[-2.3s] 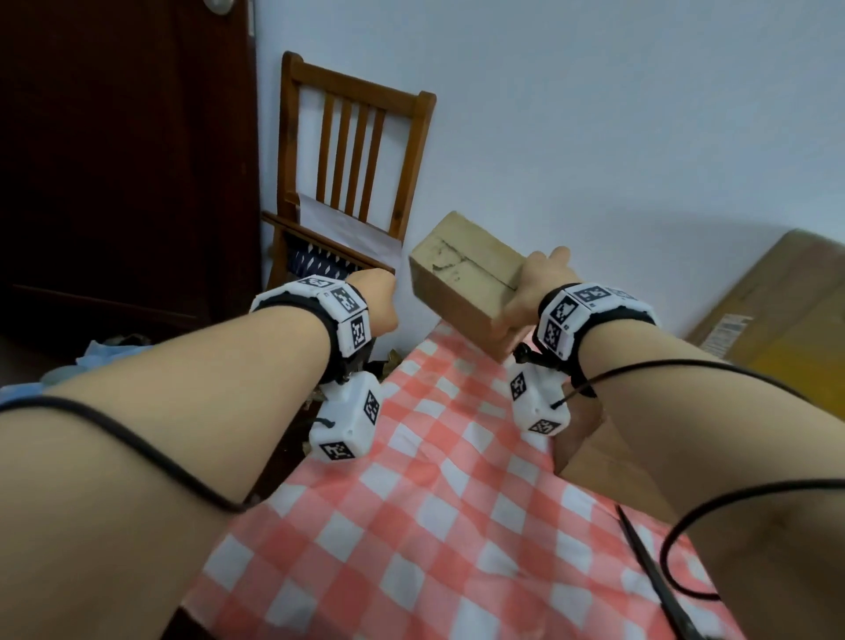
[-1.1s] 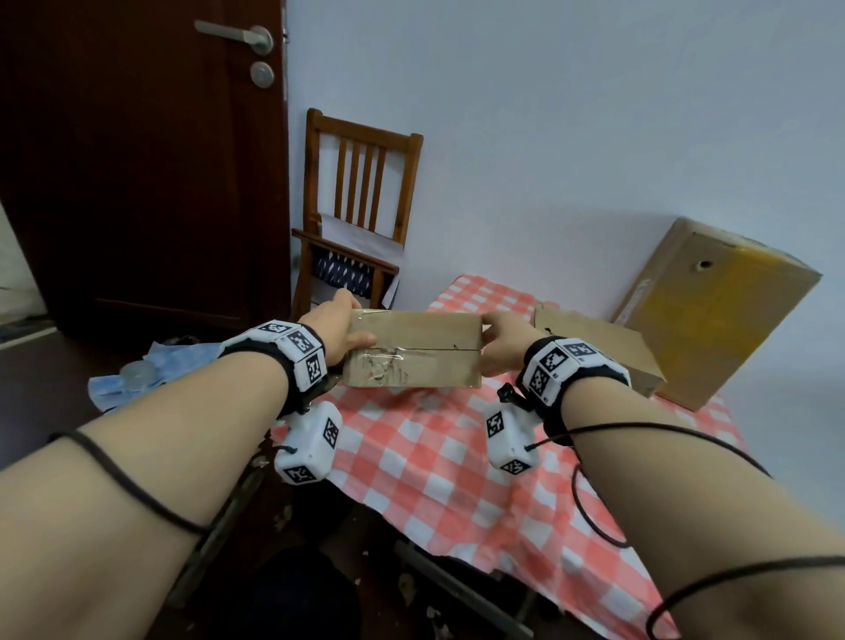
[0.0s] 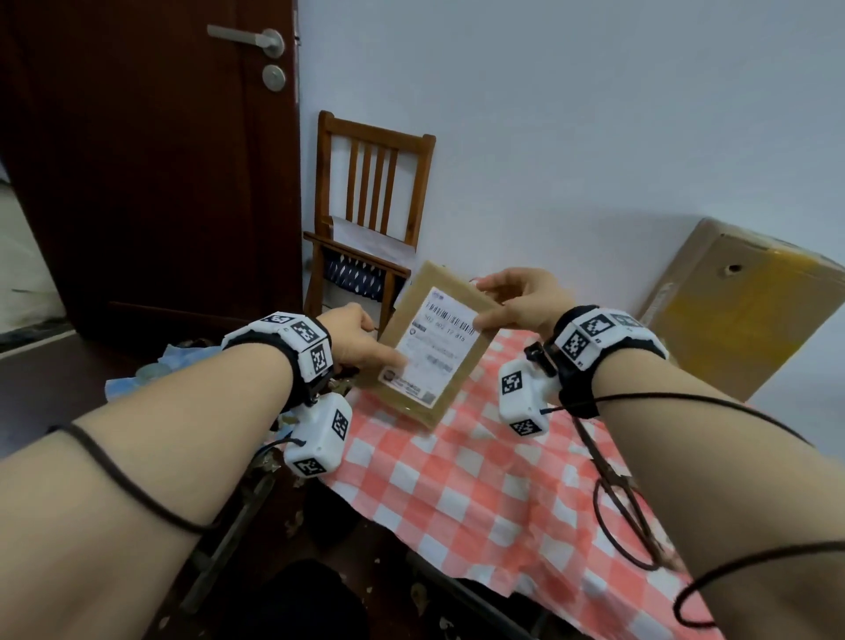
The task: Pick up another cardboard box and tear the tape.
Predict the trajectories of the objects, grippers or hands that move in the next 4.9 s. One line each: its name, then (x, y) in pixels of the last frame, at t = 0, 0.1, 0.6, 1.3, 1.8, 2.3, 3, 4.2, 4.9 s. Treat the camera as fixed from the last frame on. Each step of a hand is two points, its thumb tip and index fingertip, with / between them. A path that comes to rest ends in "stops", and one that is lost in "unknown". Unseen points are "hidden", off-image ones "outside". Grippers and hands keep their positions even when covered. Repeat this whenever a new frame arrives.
small cardboard box with white shipping label: (433, 343) (432, 338) (429, 347) (428, 348) (420, 341) (416, 338) (404, 336) (414, 342) (403, 339)
left hand: (408, 363)/(371, 333) (425, 361)/(376, 309) (437, 356)/(397, 249) (427, 368)/(405, 272) (442, 360)/(398, 273) (451, 363)/(396, 288) (412, 356)/(364, 286) (412, 375)/(383, 305) (400, 354)/(376, 297)
right hand: (474, 327)/(476, 294) (473, 331)/(473, 295) (488, 314)/(471, 304) (467, 325)/(458, 313) (447, 287)/(459, 298) (449, 312)/(461, 312) (419, 311)/(428, 311) (411, 323)/(430, 326) (414, 315)/(426, 320)

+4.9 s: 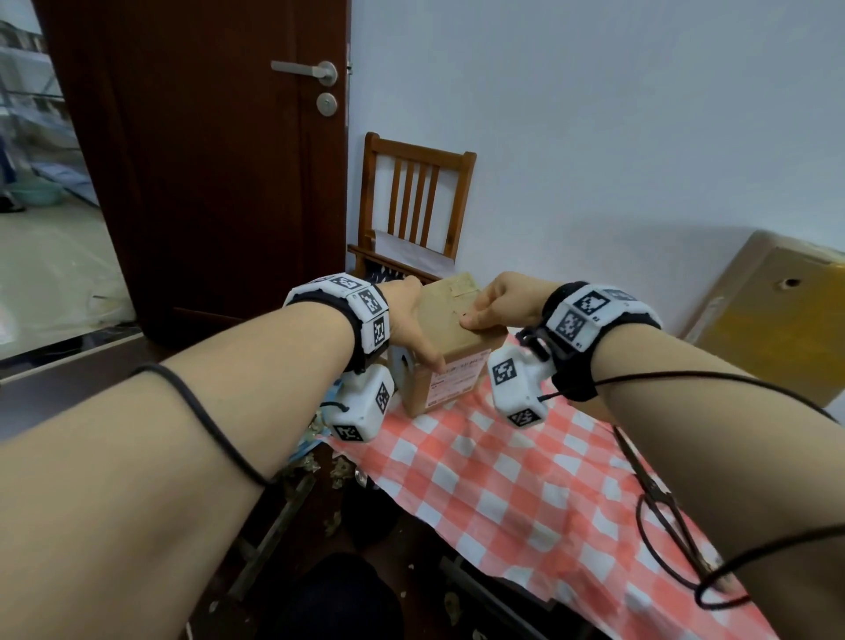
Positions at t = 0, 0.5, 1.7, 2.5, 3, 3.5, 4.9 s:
small cardboard box with white shipping label: (448, 346) (450, 345) (448, 345) (451, 345) (455, 346) (456, 347) (518, 381)
left hand: (445, 360)/(423, 306) (447, 360)/(426, 309) (449, 366)/(424, 307) (451, 362)/(429, 310) (458, 369)/(432, 308) (468, 379)/(436, 316) (533, 394)/(515, 361)
right hand: (458, 323)/(470, 328) (459, 328)/(472, 319) (460, 327)/(473, 316) (467, 312)/(478, 307) (474, 322)/(487, 316) (471, 328)/(482, 322) (551, 352)/(564, 344)

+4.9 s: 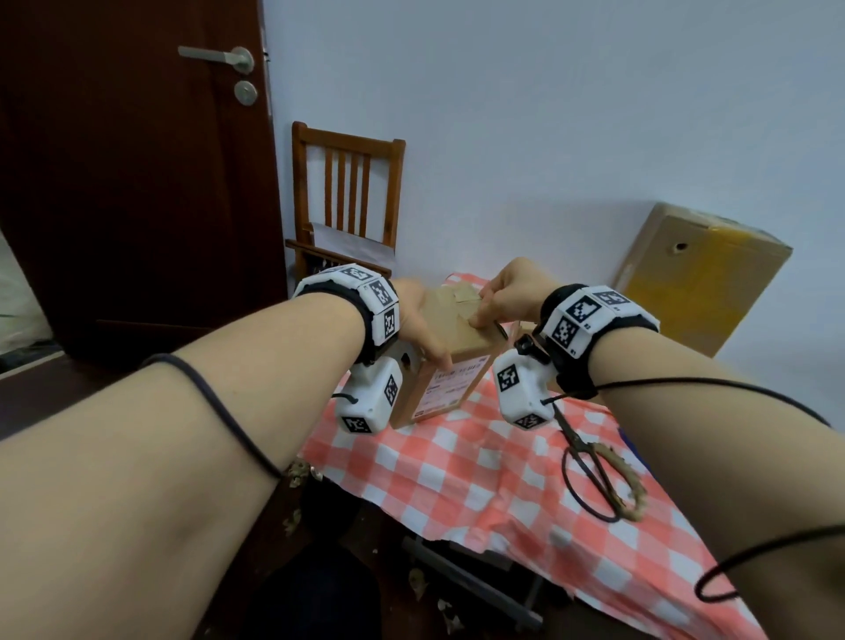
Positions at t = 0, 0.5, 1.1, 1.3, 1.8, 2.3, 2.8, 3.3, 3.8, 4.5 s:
small cardboard box with white shipping label: (444, 355) (448, 356) (450, 358) (452, 357) (452, 360) (453, 359) (454, 360) (458, 364) stops
left hand: (454, 365)/(439, 336) (466, 374)/(439, 343) (453, 373)/(432, 327) (459, 378)/(438, 331) (468, 382)/(440, 340) (456, 378)/(438, 333) (456, 376)/(440, 332) (459, 383)/(439, 330) (458, 392)/(442, 331) (448, 346)/(450, 326)
right hand: (472, 324)/(484, 317) (476, 315)/(489, 311) (493, 314)/(487, 312) (490, 314)/(486, 316) (468, 322)/(480, 326) (480, 333)/(490, 325) (489, 311)/(494, 309) (475, 320)/(494, 310) (495, 309)/(504, 308) (545, 343)/(534, 334)

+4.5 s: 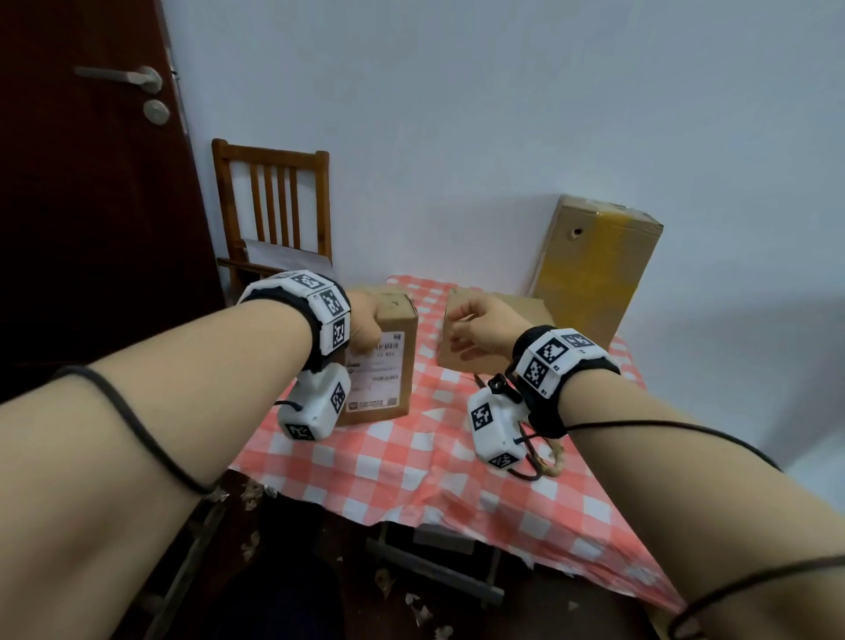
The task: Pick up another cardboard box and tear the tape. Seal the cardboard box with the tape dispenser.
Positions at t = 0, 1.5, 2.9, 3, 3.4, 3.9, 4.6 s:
small cardboard box with white shipping label: (376, 355) (380, 321) stops
blue tape dispenser: hidden (603, 399) (587, 376) (591, 374) (597, 385) (586, 388) (566, 413)
strip of clear tape: hidden hidden (512, 329) (514, 329) (519, 328) (544, 324) (523, 331)
left hand: (367, 339)/(370, 321) (503, 382)/(514, 378) (508, 327)/(504, 338) (506, 322)/(503, 332) (525, 301)/(518, 312) (536, 294)/(542, 309) (497, 296)/(524, 305)
right hand: (456, 327)/(446, 320) (602, 410)/(613, 414) (573, 334)/(598, 376) (576, 334)/(602, 377) (577, 340)/(607, 380) (591, 384)/(600, 396) (525, 325)/(533, 334)

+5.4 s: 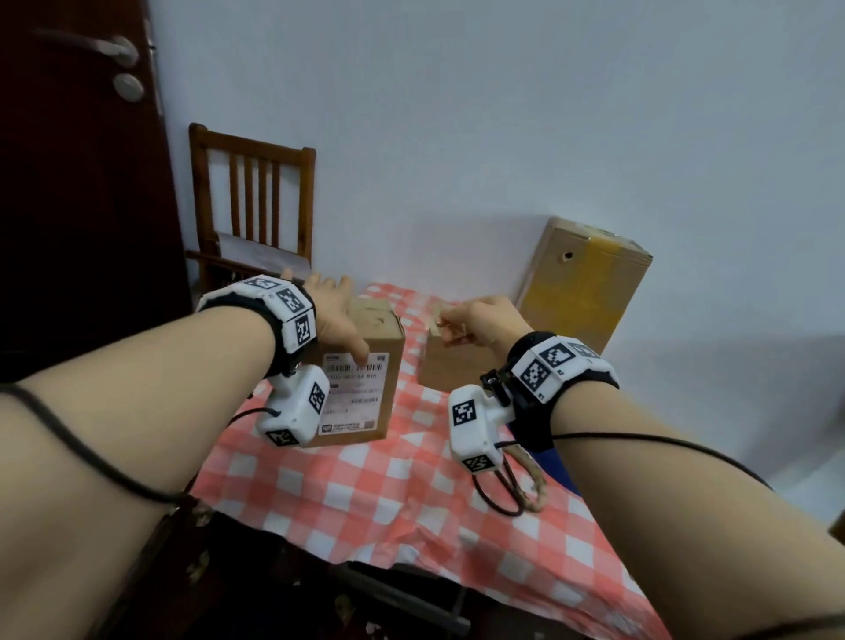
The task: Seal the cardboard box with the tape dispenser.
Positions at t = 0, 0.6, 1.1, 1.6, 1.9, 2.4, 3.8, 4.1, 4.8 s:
strip of clear tape: (434, 318) (394, 320) (377, 314) (370, 313) (370, 318) (374, 322) hidden hidden (381, 317)
left hand: (369, 357)/(341, 277) (381, 361)/(347, 306) (376, 359)/(353, 282) (374, 359)/(371, 299) (382, 360)/(371, 320) (379, 360)/(367, 323) (371, 366)/(365, 314) (374, 365)/(359, 329) (377, 364)/(360, 312)
right hand: (444, 320)/(444, 325) (404, 309)/(410, 309) (387, 305)/(392, 306) (383, 308)/(389, 305) (384, 313)/(389, 308) (361, 315)/(392, 313) (363, 361)/(362, 298) (390, 365)/(357, 319) (400, 308)/(407, 326)

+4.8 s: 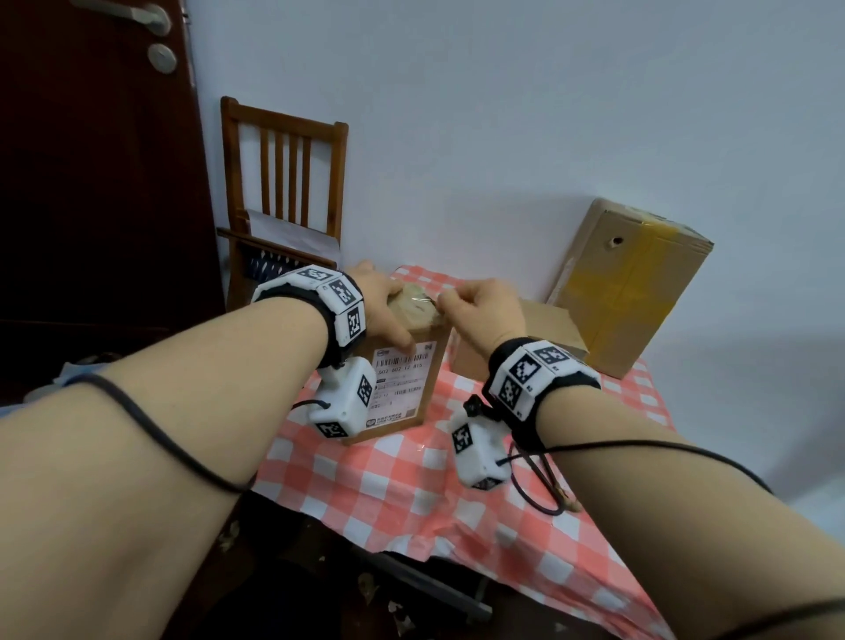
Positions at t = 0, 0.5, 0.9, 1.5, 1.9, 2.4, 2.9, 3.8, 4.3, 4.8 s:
right hand: (442, 292)/(448, 312) (409, 285)/(422, 307) (411, 291)/(417, 306) (416, 314)/(424, 322) (416, 286)/(432, 300) (424, 292)/(431, 307) (427, 310)/(427, 311) (409, 290)/(417, 312) (436, 305)/(423, 308) (420, 306)/(425, 316)

